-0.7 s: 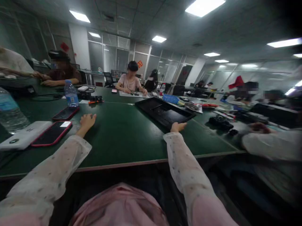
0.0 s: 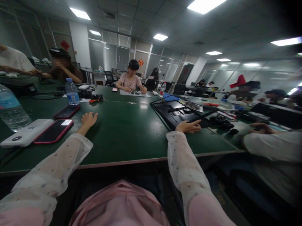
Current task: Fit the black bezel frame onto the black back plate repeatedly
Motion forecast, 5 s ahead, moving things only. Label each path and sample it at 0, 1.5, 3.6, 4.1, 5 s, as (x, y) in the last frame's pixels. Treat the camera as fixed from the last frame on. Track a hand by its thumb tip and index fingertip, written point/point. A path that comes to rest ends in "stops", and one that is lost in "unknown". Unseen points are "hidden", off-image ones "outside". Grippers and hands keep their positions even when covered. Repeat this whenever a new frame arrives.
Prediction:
black rectangular bezel frame: (182, 110) (130, 113) (125, 86) (136, 95) (134, 111)
black plastic back plate: (182, 116) (182, 116) hidden (137, 113) (135, 113)
left hand: (96, 114)/(93, 114) (110, 123)/(109, 119) (102, 108)/(100, 110) (107, 111)/(103, 110) (112, 121)/(111, 119)

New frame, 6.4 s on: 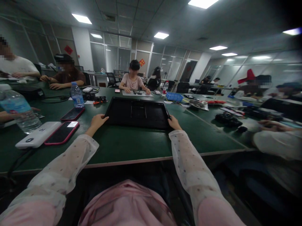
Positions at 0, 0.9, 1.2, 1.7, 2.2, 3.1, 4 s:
black rectangular bezel frame: (137, 112) (131, 113) (131, 113) (133, 113) (164, 109) (187, 107) (135, 105)
black plastic back plate: (137, 113) (131, 114) (131, 114) (133, 114) (164, 110) (186, 115) (186, 115)
left hand: (108, 118)/(106, 117) (101, 116)/(96, 117) (99, 115)/(96, 118) (98, 114)/(97, 118) (98, 114)/(97, 118) (99, 115)/(98, 119) (100, 111)/(99, 107)
right hand: (167, 119)/(166, 115) (158, 117)/(160, 113) (159, 119)/(160, 113) (162, 117)/(162, 112) (179, 118)/(186, 114) (190, 118)/(205, 110) (165, 111)/(167, 107)

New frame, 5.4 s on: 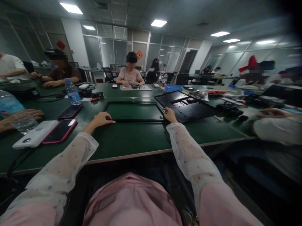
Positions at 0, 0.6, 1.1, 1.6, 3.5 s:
black rectangular bezel frame: (133, 111) (135, 100) (128, 81) (130, 80) (134, 105)
black plastic back plate: (186, 106) (186, 106) (184, 106) (153, 104) (134, 106)
left hand: (115, 122)/(112, 120) (112, 113)/(107, 113) (106, 106)/(102, 109) (105, 106)/(101, 107) (105, 112)/(102, 108)
right hand: (165, 114)/(162, 110) (199, 114)/(209, 112) (186, 114)/(199, 112) (166, 109)/(168, 102) unknown

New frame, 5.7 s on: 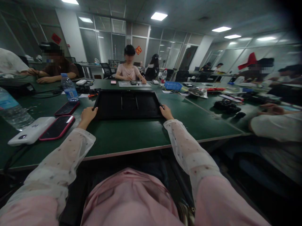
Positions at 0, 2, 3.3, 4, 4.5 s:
black rectangular bezel frame: (128, 104) (128, 103) (127, 104) (165, 102) (194, 101)
black plastic back plate: (128, 105) (128, 105) (128, 105) (164, 104) (192, 103)

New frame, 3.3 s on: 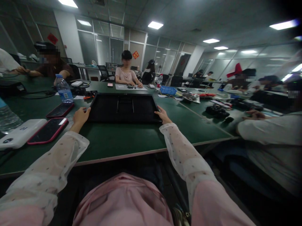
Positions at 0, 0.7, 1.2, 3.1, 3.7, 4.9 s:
black rectangular bezel frame: (123, 107) (160, 106) (187, 105) (125, 110) (126, 113) (125, 91)
black plastic back plate: (124, 108) (159, 108) (186, 108) (183, 108) stops
left hand: (90, 109)/(86, 109) (89, 110)/(86, 110) (90, 110)/(88, 110) (93, 113)/(91, 113) (101, 112)/(97, 110) (101, 108)/(98, 108)

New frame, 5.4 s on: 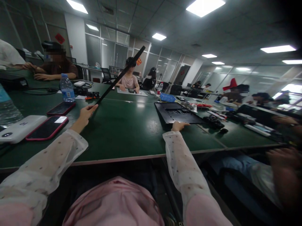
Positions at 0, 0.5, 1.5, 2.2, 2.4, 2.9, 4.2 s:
black rectangular bezel frame: (120, 77) (119, 78) (131, 108) (132, 110) (132, 110) (133, 110) (128, 110)
black plastic back plate: (178, 114) (148, 110) (132, 110) (132, 111) (132, 111) (133, 111) (129, 111)
left hand: (99, 105)/(96, 108) (98, 104)/(95, 107) (109, 118)/(106, 116) (108, 120)/(108, 117) (108, 120)/(108, 117) (102, 113)/(104, 110) (96, 113)/(95, 113)
right hand: (175, 122)/(185, 121) (159, 119)/(163, 112) (159, 115)/(160, 112) (161, 120)/(160, 115) (161, 120)/(159, 115) (161, 120)/(160, 115) (157, 118)/(157, 114)

